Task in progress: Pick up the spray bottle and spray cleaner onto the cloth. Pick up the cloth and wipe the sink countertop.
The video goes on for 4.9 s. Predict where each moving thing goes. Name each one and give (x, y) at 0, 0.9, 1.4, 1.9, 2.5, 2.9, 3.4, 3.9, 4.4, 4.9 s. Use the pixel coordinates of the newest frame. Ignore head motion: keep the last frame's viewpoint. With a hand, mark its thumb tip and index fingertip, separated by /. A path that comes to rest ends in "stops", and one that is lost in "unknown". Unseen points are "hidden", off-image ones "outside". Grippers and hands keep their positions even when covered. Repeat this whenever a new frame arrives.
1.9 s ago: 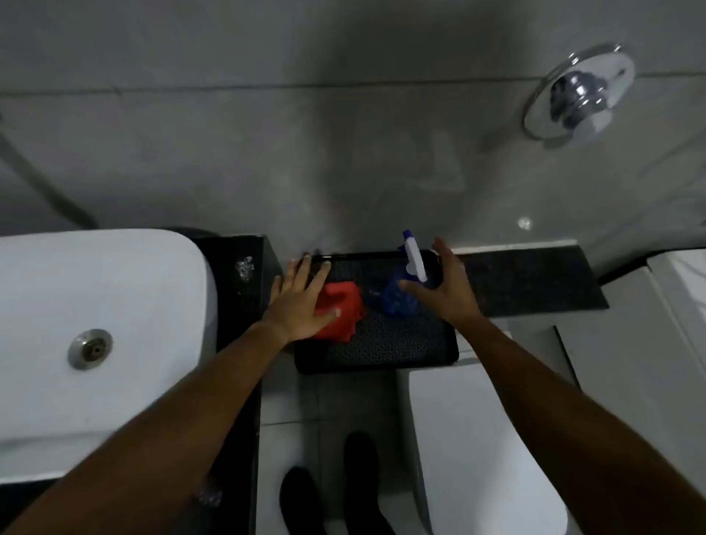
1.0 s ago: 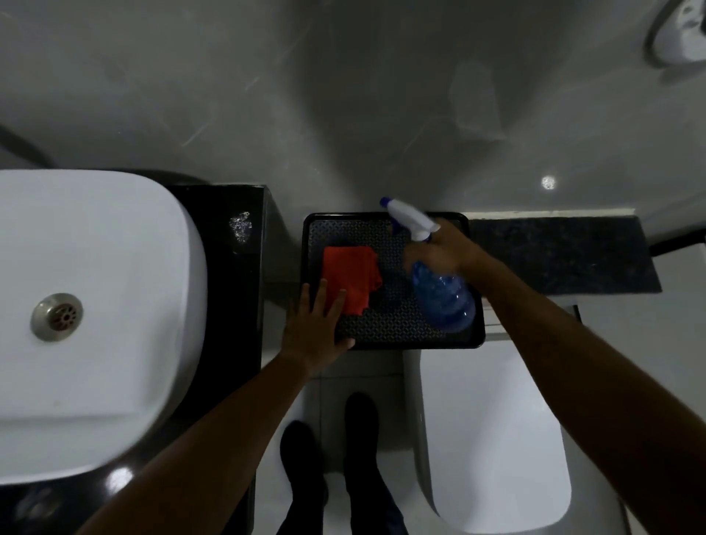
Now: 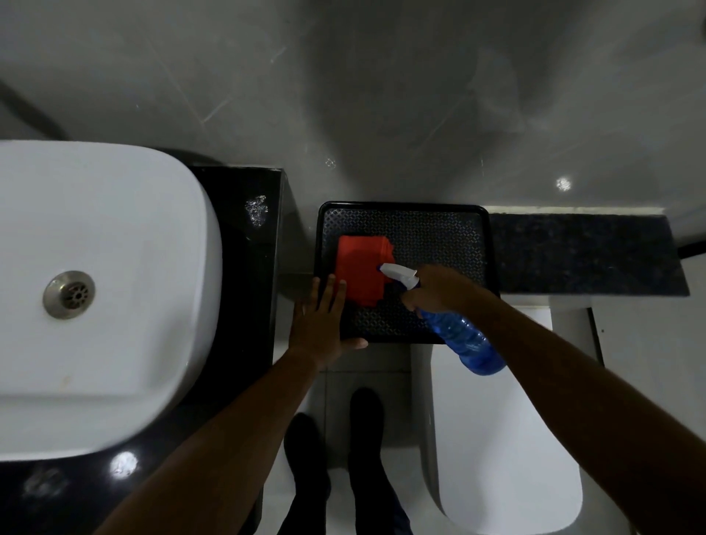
blue spray bottle: (450, 327) (458, 320) (456, 328) (461, 321) (456, 243) stops
red cloth: (363, 268) (363, 268) (363, 268) (363, 268) (363, 268) (363, 268) (363, 268) (364, 262) (259, 171) (261, 180)
left hand: (368, 341)/(340, 279) (369, 342)/(336, 279) (369, 342)/(336, 279) (369, 342)/(337, 279) (369, 343)/(339, 279) (369, 342)/(340, 279) (369, 341)/(339, 280) (368, 340)/(343, 277) (234, 238)/(208, 180) (221, 252)/(190, 204)
right hand: (405, 305)/(412, 294) (415, 294)/(421, 287) (413, 306)/(415, 303) (419, 294)/(426, 288) (461, 218)/(465, 219) (456, 244)/(503, 226) (370, 262)/(401, 248) (367, 254)/(378, 247) (250, 196)/(238, 159) (230, 224)/(208, 179)

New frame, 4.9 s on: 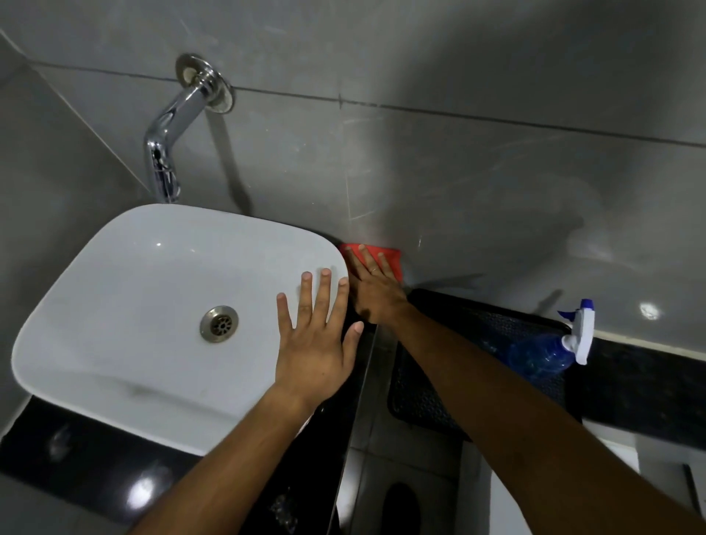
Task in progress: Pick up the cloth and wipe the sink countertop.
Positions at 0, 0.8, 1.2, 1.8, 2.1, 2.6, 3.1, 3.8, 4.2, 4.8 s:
red cloth: (374, 264) (377, 330) (320, 474) (315, 477) (349, 376) (375, 273) (374, 287) (312, 500) outside outside
left hand: (355, 321)/(339, 280) (324, 408)/(312, 342) (275, 412)/(279, 354) (278, 413)/(283, 356) (284, 418)/(293, 362) (288, 415)/(293, 360) (286, 416)/(296, 362) (284, 431)/(297, 363) stops
right hand: (344, 294)/(339, 258) (337, 357)/(335, 320) (284, 514)/(286, 463) (285, 502)/(306, 459) (323, 397)/(345, 362) (354, 294)/(368, 265) (354, 306)/(363, 275) (287, 531)/(304, 482) outside/(290, 518) outside/(263, 512)

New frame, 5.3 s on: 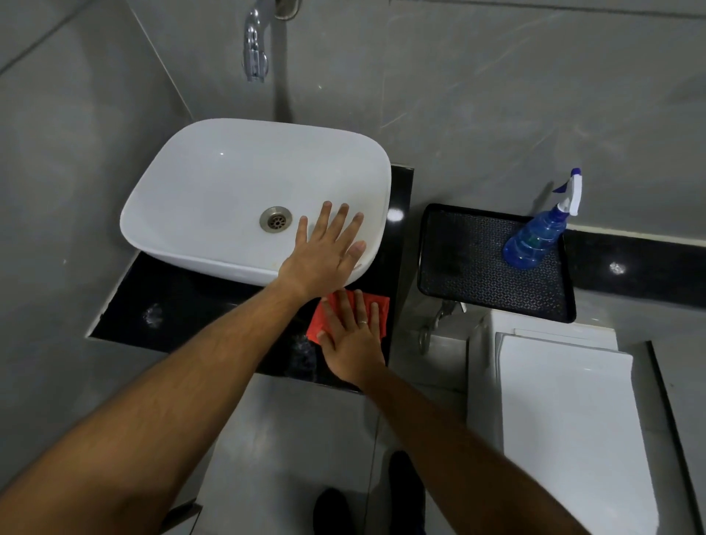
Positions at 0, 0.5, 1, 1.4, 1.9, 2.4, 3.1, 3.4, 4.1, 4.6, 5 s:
red cloth: (349, 317) (352, 314) (338, 332) (318, 332) (310, 328) (218, 313) (135, 289) (134, 284) (127, 308) (148, 315) (208, 328)
left hand: (360, 242)/(357, 211) (371, 320)/(352, 316) (342, 349)/(341, 317) (353, 327)/(330, 302) (334, 337)/(332, 305) (240, 316)/(244, 288) (151, 290)/(157, 270) (149, 286)/(154, 265) (136, 316)/(141, 290) (162, 327)/(167, 303) (225, 339)/(228, 315)
right hand: (322, 332)/(328, 298) (361, 221)/(363, 206) (331, 234)/(339, 194) (320, 223)/(344, 191) (287, 241)/(287, 202) (226, 242)/(221, 203) (166, 248)/(161, 210) (160, 249)/(158, 210) (162, 249)/(161, 210) (160, 246)/(160, 209) (158, 246)/(160, 212)

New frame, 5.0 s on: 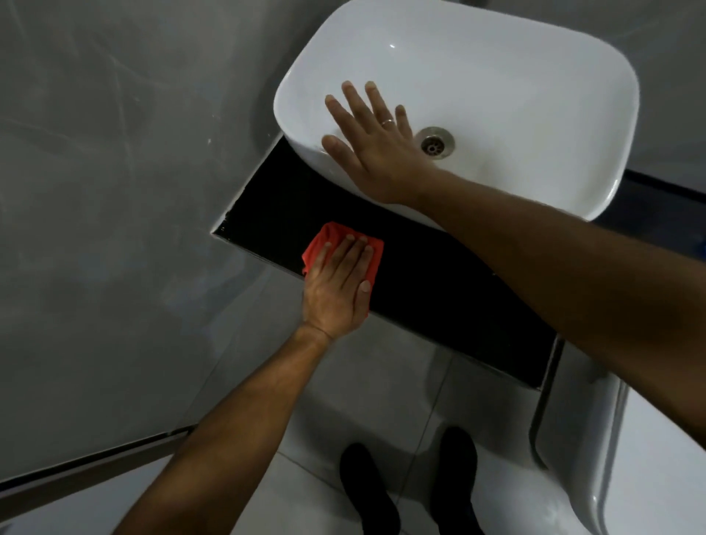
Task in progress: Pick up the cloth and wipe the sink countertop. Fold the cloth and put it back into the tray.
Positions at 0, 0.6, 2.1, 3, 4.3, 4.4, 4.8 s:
red cloth: (343, 255) (432, 295) (485, 331) (490, 349) outside outside outside
left hand: (362, 272)/(364, 245) (463, 319)/(453, 286) (473, 147)/(470, 104) (466, 144)/(453, 114) outside outside outside
right hand: (328, 138)/(332, 96) (495, 191)/(488, 139) (470, 356)/(477, 317) (491, 371)/(477, 343) outside outside (677, 224)/(690, 203)

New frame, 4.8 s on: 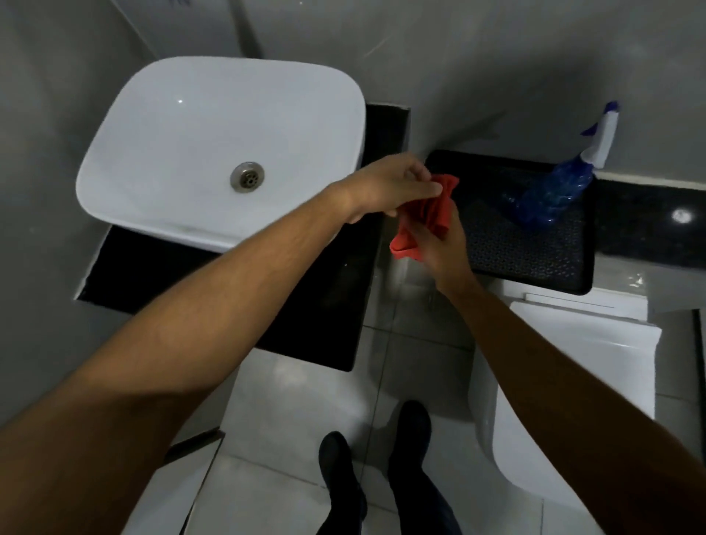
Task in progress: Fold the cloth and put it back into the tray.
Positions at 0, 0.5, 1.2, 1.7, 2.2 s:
red cloth: (426, 217) (343, 278) (364, 324) (470, 215) (482, 169)
left hand: (439, 188)/(431, 192) (286, 212)/(289, 185) (314, 204)/(313, 171) (440, 184)/(445, 176) (460, 163)/(465, 156)
right hand: (405, 218)/(423, 195) (345, 299)/(327, 264) (366, 324)/(360, 305) (487, 194)/(474, 189) (492, 182)/(497, 161)

